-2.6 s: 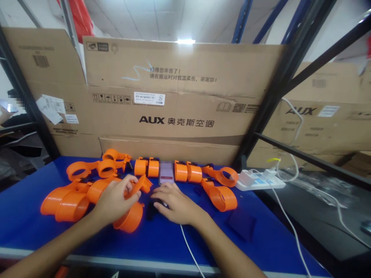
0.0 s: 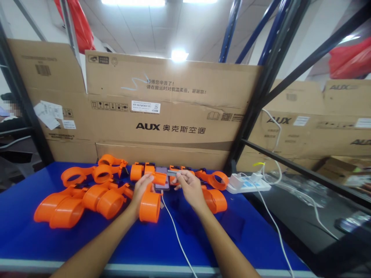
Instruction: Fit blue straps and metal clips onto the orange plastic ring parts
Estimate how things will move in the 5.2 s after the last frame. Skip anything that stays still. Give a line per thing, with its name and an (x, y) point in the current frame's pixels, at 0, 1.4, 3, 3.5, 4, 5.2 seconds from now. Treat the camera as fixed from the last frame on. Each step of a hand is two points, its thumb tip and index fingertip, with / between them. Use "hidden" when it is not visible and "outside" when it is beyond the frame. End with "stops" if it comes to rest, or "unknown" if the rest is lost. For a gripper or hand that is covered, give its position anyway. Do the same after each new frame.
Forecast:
orange plastic ring part: (151, 201) (157, 201) (156, 200) (145, 194) (146, 195) (165, 209)
thin metal clip: (172, 174) (171, 172) (163, 172) (151, 168) (152, 168) hidden
black plastic cover piece: hidden hidden hidden hidden (161, 203) (169, 177)
left hand: (154, 175)/(152, 180) (156, 176)/(157, 180) (155, 175)/(157, 185) (143, 168)/(144, 180) (146, 169)/(147, 179) (165, 185)/(165, 180)
right hand: (177, 173)/(176, 174) (176, 174)/(172, 178) (173, 178)/(167, 174) (160, 210)/(160, 200) (157, 212)/(156, 196) (171, 181)/(175, 179)

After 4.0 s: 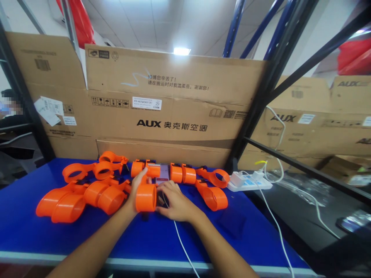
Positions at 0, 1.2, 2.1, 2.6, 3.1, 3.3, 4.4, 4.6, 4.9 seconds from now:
orange plastic ring part: (147, 192) (165, 206) (164, 205) (161, 201) (162, 202) (162, 201) (159, 211) stops
black plastic cover piece: (162, 200) (170, 175) (166, 175) (163, 173) (164, 174) (164, 173) (163, 181) stops
left hand: (147, 166)/(147, 177) (165, 182)/(165, 177) (164, 180)/(164, 176) (158, 175)/(159, 177) (160, 177)/(160, 179) (160, 176)/(159, 179) (168, 185)/(166, 183) stops
right hand: (157, 209)/(156, 194) (172, 179)/(175, 176) (173, 180)/(171, 176) (177, 190)/(175, 191) (172, 198)/(177, 198) (172, 181)/(179, 188) (173, 181)/(176, 189) (172, 182)/(176, 191) (172, 182)/(171, 189)

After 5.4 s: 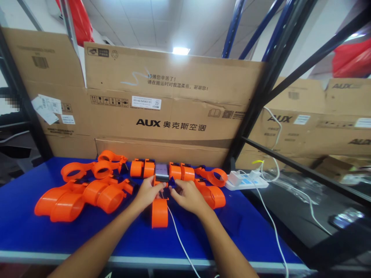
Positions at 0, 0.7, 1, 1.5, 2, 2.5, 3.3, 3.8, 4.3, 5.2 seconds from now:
orange plastic ring part: (160, 208) (159, 210) (158, 211) (158, 210) (157, 220) (160, 214) (159, 216) (160, 217) (169, 183) (140, 198)
black plastic cover piece: (162, 178) (162, 179) (162, 180) (161, 180) (166, 185) (165, 184) hidden hidden hidden (148, 185)
left hand: (166, 181)/(164, 182) (167, 184)/(165, 183) (167, 184)/(164, 183) (165, 182)/(163, 183) (169, 189)/(170, 179) (171, 188)/(170, 175) (170, 189)/(165, 175) (171, 189)/(166, 174) (166, 182)/(165, 171) (142, 200)/(141, 184)
right hand: (172, 187)/(172, 192) (170, 189)/(172, 191) (169, 189)/(173, 192) (169, 189)/(172, 189) (173, 184)/(167, 174) (169, 182)/(169, 178) (169, 181)/(174, 181) (170, 179)/(173, 178) unknown

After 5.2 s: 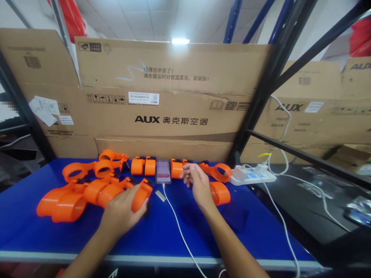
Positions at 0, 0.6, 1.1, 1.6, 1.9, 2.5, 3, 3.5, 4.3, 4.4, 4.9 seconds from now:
orange plastic ring part: (111, 155) (111, 155) (111, 155) (111, 155) (116, 154) (122, 134) (179, 163) (183, 170) (162, 175) (160, 174) (162, 166)
left hand: (143, 199)/(142, 182) (99, 151)/(95, 142) (88, 169)/(85, 157) (111, 156)/(106, 154) (110, 155)/(106, 153) (113, 135)/(110, 130) (155, 164)/(162, 152) (173, 179)/(175, 157) (159, 177)/(157, 169) (157, 176)/(154, 168) (161, 164)/(158, 154)
right hand: (191, 165)/(184, 167) (189, 165)/(182, 168) (186, 167)/(179, 171) (187, 167)/(179, 172) (186, 168)/(178, 174) (185, 168)/(178, 172) (190, 171)/(188, 171) (203, 162)/(195, 167) (206, 159)/(191, 158) (204, 160)/(190, 160) (162, 201)/(164, 195)

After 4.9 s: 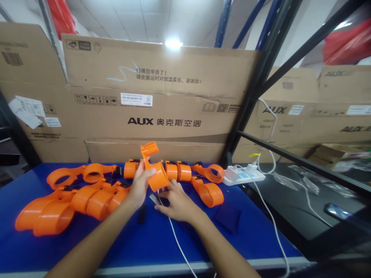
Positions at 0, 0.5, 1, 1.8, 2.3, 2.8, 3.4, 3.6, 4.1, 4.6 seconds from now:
orange plastic ring part: (155, 170) (154, 183) (152, 198) (153, 202) (152, 202) (153, 203) (156, 201) (156, 201) (160, 203) (158, 204)
thin metal clip: (154, 199) (163, 186) (173, 171) (172, 172) (172, 171) (172, 171) (169, 169) (167, 169) (163, 170) (161, 169)
right hand: (156, 205)/(158, 198) (158, 199)/(160, 201) (179, 169)/(178, 168) (178, 170)/(177, 166) (177, 171)/(176, 167) (177, 173)/(174, 169) (178, 172)/(175, 167) (175, 174)/(171, 168) (171, 178)/(166, 170) (156, 206)/(153, 204)

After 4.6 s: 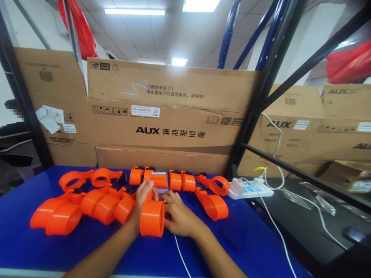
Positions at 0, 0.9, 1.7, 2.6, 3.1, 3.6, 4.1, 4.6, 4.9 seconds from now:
orange plastic ring part: (161, 212) (158, 212) (164, 218) (160, 213) (158, 210) (158, 211) (163, 218) stops
black plastic cover piece: hidden (176, 187) (169, 183) (165, 182) (163, 181) (164, 182) (162, 184) stops
right hand: (160, 215)/(156, 212) (176, 190)/(175, 186) (175, 190)/(171, 183) (180, 189)/(183, 196) (174, 195)/(174, 199) (178, 203)/(177, 197) (181, 206)/(174, 199) (176, 186)/(176, 177) (174, 189)/(170, 187)

